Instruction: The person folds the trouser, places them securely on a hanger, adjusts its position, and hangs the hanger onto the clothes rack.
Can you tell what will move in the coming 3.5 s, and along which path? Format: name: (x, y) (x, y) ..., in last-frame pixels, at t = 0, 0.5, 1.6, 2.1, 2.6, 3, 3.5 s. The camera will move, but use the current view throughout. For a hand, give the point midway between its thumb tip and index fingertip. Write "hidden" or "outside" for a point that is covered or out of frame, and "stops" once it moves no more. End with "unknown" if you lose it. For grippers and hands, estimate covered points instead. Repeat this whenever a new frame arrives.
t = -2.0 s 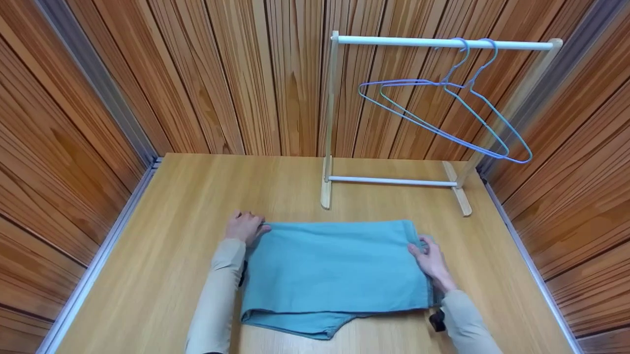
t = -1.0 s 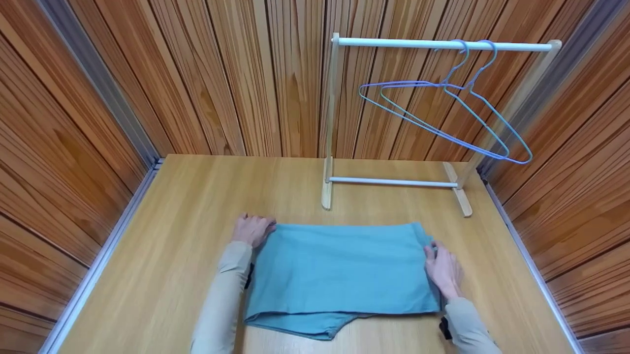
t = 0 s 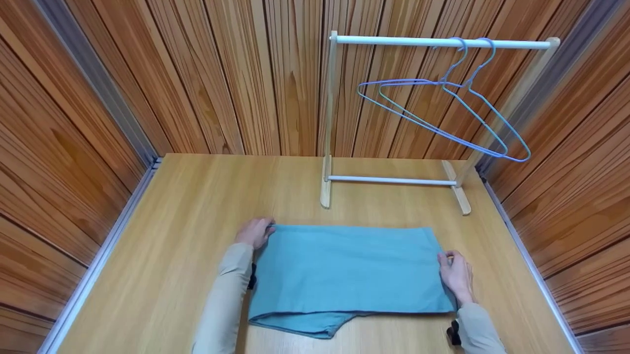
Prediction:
left hand: (278, 230) (279, 229) (281, 226) (281, 226) (267, 229) (274, 245) (275, 247)

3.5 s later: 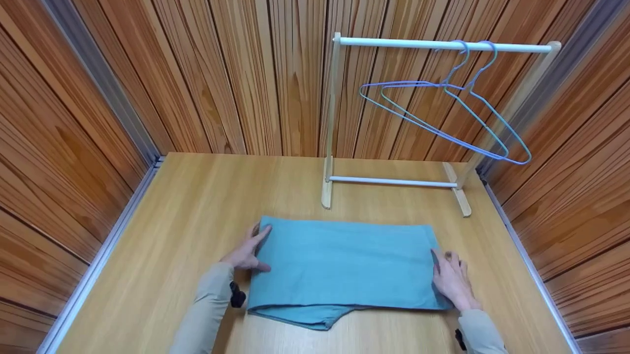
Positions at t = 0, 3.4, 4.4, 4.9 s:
left hand: (276, 247) (266, 236) (275, 264) (271, 258)
right hand: (439, 258) (423, 262) (437, 257) (438, 252)

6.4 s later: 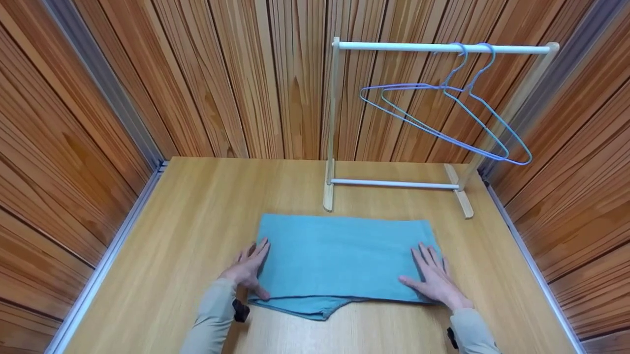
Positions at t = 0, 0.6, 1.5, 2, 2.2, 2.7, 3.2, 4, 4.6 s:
left hand: (274, 269) (275, 255) (264, 257) stops
right hand: (412, 262) (412, 264) (428, 241) (447, 217) (458, 204) (479, 168) (486, 142) (485, 137) (489, 133)

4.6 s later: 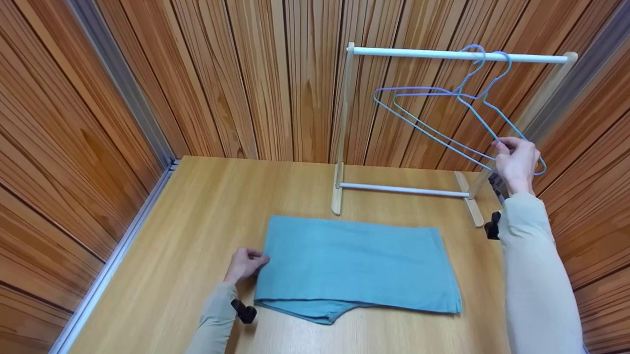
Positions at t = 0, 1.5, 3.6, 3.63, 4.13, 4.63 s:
blue wire hanger: (453, 122) (440, 145) (345, 234) (344, 235) (339, 245) (336, 250)
right hand: (503, 142) (482, 178) (374, 263) (374, 263) (362, 270) (357, 265)

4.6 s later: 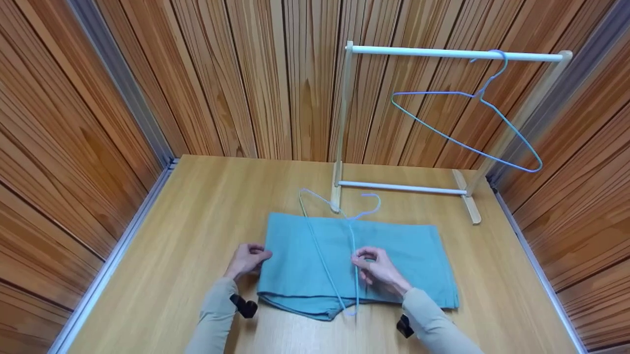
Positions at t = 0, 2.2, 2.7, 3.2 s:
folded teal trousers: (354, 263) (358, 262) (362, 262) (367, 264)
blue wire hanger: (336, 247) (318, 257) stops
left hand: (272, 252) (279, 243) (296, 241) (320, 244)
right hand: (356, 262) (332, 267) stops

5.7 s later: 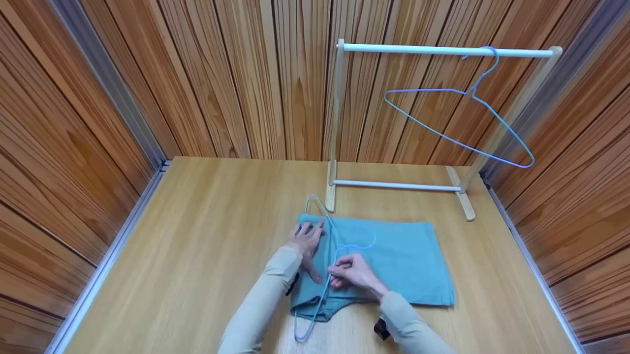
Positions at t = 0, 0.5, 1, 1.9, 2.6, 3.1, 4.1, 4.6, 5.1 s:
blue wire hanger: (320, 260) (317, 259) (314, 258) (294, 255) (289, 253) (286, 252) (285, 251) (285, 250) hidden

